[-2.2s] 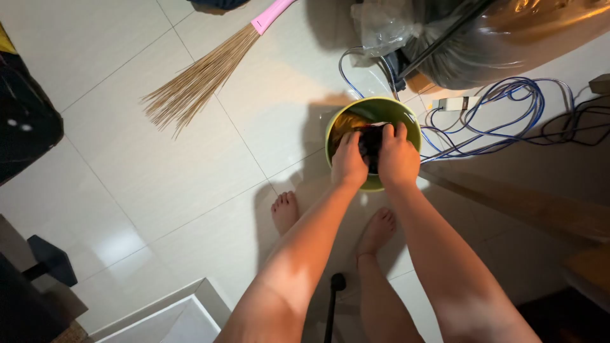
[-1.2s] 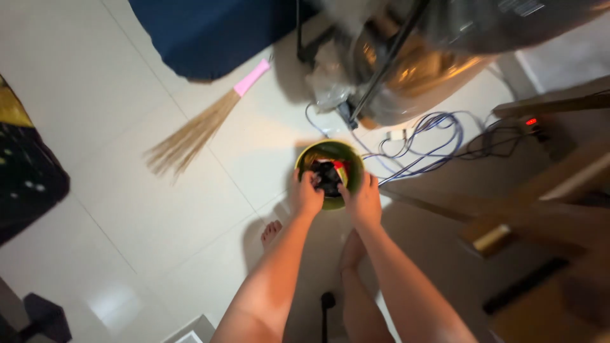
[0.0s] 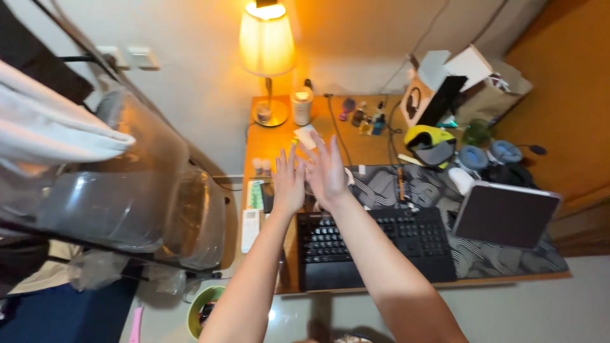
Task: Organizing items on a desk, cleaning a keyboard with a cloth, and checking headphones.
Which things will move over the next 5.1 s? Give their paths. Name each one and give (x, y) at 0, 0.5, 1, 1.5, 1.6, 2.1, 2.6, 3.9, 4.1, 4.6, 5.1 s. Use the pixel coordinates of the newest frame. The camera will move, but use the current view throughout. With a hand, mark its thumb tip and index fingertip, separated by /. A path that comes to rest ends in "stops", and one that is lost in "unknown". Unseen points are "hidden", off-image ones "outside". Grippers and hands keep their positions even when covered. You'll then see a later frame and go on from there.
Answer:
square amber perfume bottle: (366, 128) (366, 128) (366, 128) (366, 128) (366, 128) (366, 128) (366, 136) (366, 154) stops
blue perfume bottle: (377, 127) (377, 127) (377, 127) (377, 127) (377, 127) (377, 127) (385, 130) (386, 151) stops
left hand: (302, 165)/(292, 147) (333, 147)/(352, 148) (338, 146)/(341, 146) (349, 160)/(347, 157) (352, 156)/(350, 153) (363, 134)/(362, 123) (360, 139)/(361, 134) (364, 157)/(361, 148) (366, 157)/(364, 147) (357, 129)/(351, 117) (366, 121)/(359, 108)
right hand: (335, 139)/(307, 135) (362, 174)/(379, 160) (395, 164)/(406, 146) (386, 172)/(386, 164) (387, 169)/(385, 165) (386, 129)/(390, 120) (384, 132)/(388, 126) (388, 152)/(389, 145) (387, 154)/(387, 146) (391, 135)/(391, 128) (379, 122)/(381, 113)

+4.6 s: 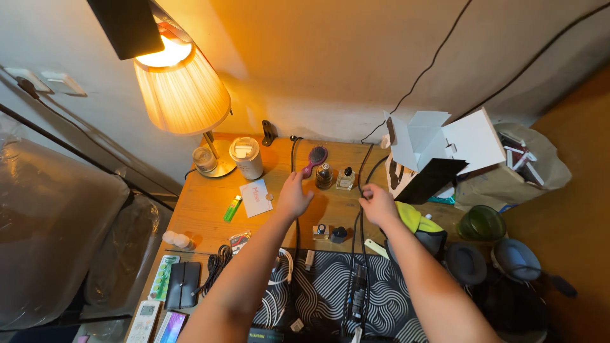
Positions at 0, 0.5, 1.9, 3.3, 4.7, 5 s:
dark round perfume bottle with silver nozzle: (324, 176) (325, 167) outside hidden hidden hidden
clear perfume bottle with white label: (346, 179) (345, 171) outside hidden hidden hidden
square amber perfume bottle: (321, 232) (321, 232) (321, 232) (321, 232) outside outside
blue perfume bottle: (338, 234) (338, 234) (338, 234) (338, 234) outside outside
left hand: (312, 193)/(307, 175) (329, 179)/(323, 160) outside (344, 122)/(342, 103) outside outside
right hand: (360, 201)/(363, 189) (347, 180)/(353, 167) outside (368, 127)/(372, 124) outside outside

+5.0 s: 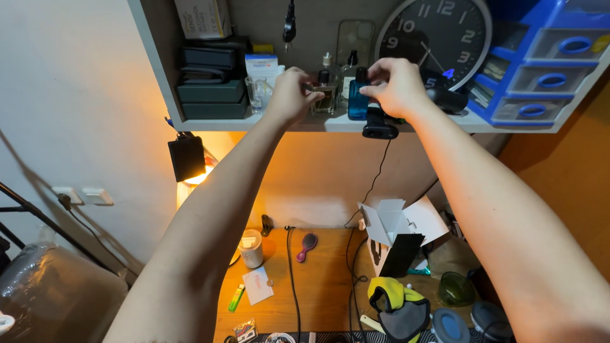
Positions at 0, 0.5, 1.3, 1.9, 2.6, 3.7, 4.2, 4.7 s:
small dark bottle: hidden hidden hidden hidden hidden (296, 87) (298, 99) (295, 99)
left hand: (322, 97)/(315, 84) (320, 102)/(313, 84) (314, 113)/(303, 84) (372, 269)/(373, 254) (368, 297)/(356, 292) (315, 92)/(289, 67) (300, 111)/(290, 86) (297, 104)/(284, 84)
right hand: (365, 90)/(371, 76) (359, 93)/(369, 80) (380, 99)/(395, 89) (487, 281)/(489, 275) (525, 335)/(515, 318) (304, 119)/(313, 105) (299, 123)/(306, 116) (299, 123)/(304, 118)

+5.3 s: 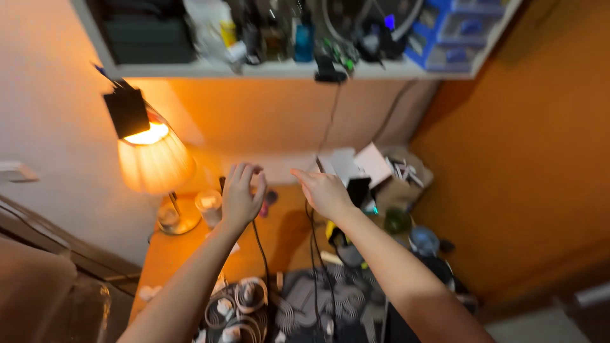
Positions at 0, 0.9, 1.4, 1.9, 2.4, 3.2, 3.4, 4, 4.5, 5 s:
left hand: (262, 178)/(260, 170) (273, 214)/(287, 200) (246, 260)/(241, 244) (205, 307)/(201, 305) outside/(182, 339) outside outside (161, 306)/(153, 285) (176, 302)/(169, 295) outside
right hand: (300, 185)/(294, 175) (313, 223)/(323, 218) (337, 215)/(332, 213) (293, 265)/(292, 260) (282, 289)/(273, 275) (276, 299)/(263, 279) (276, 295)/(267, 275) (273, 310)/(263, 294) (273, 324)/(265, 308) outside

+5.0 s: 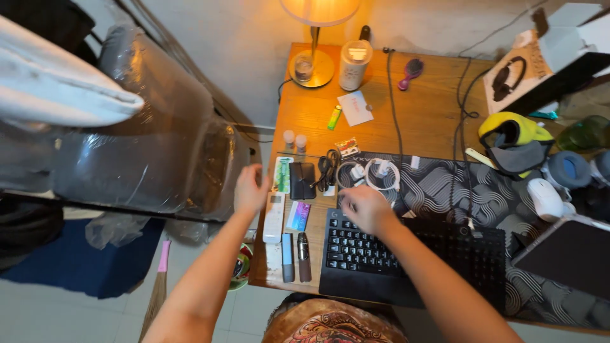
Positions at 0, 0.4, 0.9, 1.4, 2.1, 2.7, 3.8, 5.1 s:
tablet in a clear case: (570, 259) (570, 259) (570, 259) (570, 259) (570, 259) (570, 259) (538, 252) (428, 122)
left hand: (265, 176)/(258, 166) (280, 218)/(267, 204) (284, 218)/(266, 204) (297, 264)/(282, 258) (297, 262)/(281, 256) (321, 234)/(314, 225) (533, 215)/(511, 214) (397, 82)/(388, 94)
right hand: (346, 204)/(343, 194) (308, 220)/(309, 216) (310, 244)/(314, 239) (303, 259)/(312, 249) (296, 260)/(309, 251) (319, 220)/(329, 228) outside (493, 117)/(483, 120)

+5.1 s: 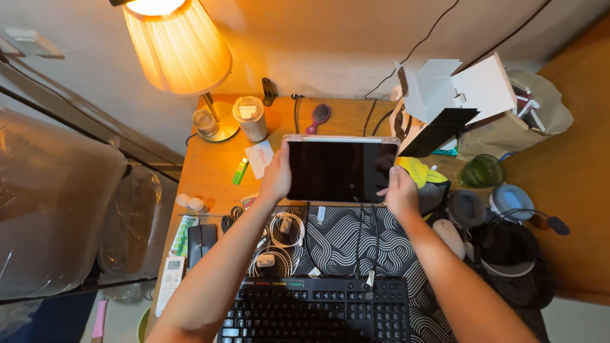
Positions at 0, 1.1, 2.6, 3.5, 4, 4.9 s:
tablet in a clear case: (340, 170) (186, 212) outside outside hidden hidden
left hand: (283, 145)/(287, 150) (67, 270)/(93, 246) outside outside outside outside
right hand: (392, 169)/(388, 169) (243, 173)/(242, 175) outside outside outside outside

